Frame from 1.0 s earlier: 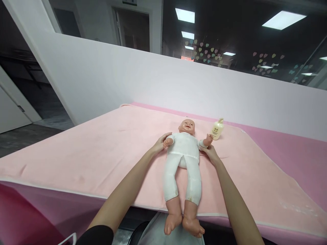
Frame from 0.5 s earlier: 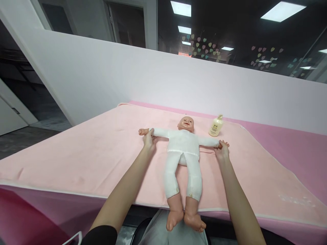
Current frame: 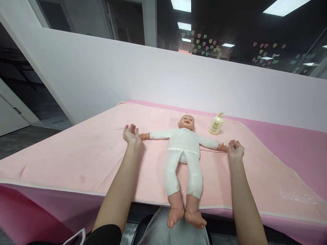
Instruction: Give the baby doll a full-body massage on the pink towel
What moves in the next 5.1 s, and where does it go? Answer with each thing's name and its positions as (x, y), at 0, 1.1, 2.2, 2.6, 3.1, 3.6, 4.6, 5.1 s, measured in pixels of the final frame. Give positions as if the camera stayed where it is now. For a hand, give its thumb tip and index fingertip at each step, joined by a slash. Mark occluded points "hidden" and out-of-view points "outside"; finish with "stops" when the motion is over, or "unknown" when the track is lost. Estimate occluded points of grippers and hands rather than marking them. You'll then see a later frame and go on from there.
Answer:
left hand: (132, 128)/(128, 126) (174, 138)/(177, 138) (178, 215)/(178, 200) (178, 211)/(176, 212) (177, 163)/(181, 155) (159, 203)/(157, 195) (166, 179)/(168, 169) (170, 171)/(170, 158)
right hand: (233, 144)/(237, 142) (200, 147)/(200, 149) (211, 140)/(213, 141) (211, 138)/(212, 138) (196, 142)/(195, 133) (208, 137)/(207, 138) (204, 137)/(204, 136) (202, 137)/(202, 138)

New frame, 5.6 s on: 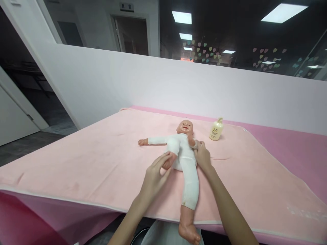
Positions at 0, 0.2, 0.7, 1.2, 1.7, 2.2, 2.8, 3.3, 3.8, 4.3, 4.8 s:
left hand: (169, 167)/(172, 157) (172, 164)/(173, 153) (161, 192)/(162, 179) (161, 191)/(162, 180) (171, 170)/(176, 161) (155, 223)/(153, 213) (168, 181)/(171, 173) (170, 179)/(173, 173) (154, 212)/(155, 203) (176, 169)/(179, 166) (146, 230)/(147, 212)
right hand: (197, 148)/(195, 143) (197, 146)/(196, 142) (201, 143)/(202, 144) (200, 143)/(202, 144) (196, 149)/(195, 143) (204, 144)/(204, 147) (197, 146)/(199, 144) (195, 149)/(196, 144) (207, 144)/(206, 147) (196, 147)/(198, 144) (214, 148)/(215, 147)

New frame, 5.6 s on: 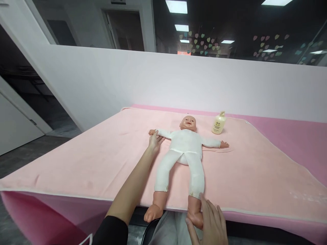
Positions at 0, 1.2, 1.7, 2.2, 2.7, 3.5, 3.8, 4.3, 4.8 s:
left hand: (158, 131)/(158, 131) (169, 129)/(168, 124) (180, 140)/(185, 132) (165, 130)/(165, 128) (177, 138)/(179, 131) (180, 141)/(183, 133) (169, 131)/(170, 128) (180, 141)/(184, 134) (164, 129)/(165, 129)
right hand: (189, 217)/(199, 197) (204, 215)/(206, 207) (194, 167)/(195, 151) (201, 204)/(206, 188) (197, 170)/(200, 155) (194, 158)/(198, 146) (196, 211)/(202, 190) (197, 168)/(201, 154) (200, 215)/(207, 198)

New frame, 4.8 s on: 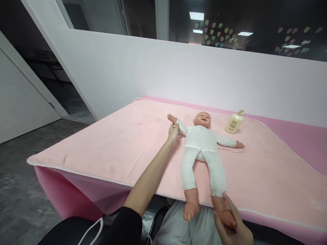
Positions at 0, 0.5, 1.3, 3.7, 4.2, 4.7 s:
left hand: (179, 123)/(180, 123) (197, 135)/(197, 127) (196, 135)/(197, 127) (190, 134)/(188, 130) (187, 134)/(181, 128) (164, 125)/(161, 123)
right hand: (220, 211)/(225, 195) (217, 166)/(222, 153) (220, 165)/(225, 153) (222, 142)/(223, 142) (229, 141)/(231, 140) (242, 136)/(240, 140)

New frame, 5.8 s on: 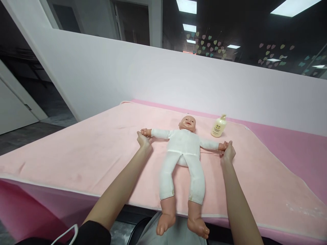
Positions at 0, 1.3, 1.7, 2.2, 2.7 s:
left hand: (140, 131)/(145, 130) (144, 129)/(149, 132) (146, 128)/(150, 131) (143, 129)/(149, 132) (141, 129)/(148, 131)
right hand: (229, 140)/(225, 144) (224, 144)/(226, 147) (222, 143)/(226, 148) (227, 144)/(226, 146) (225, 144)/(226, 146)

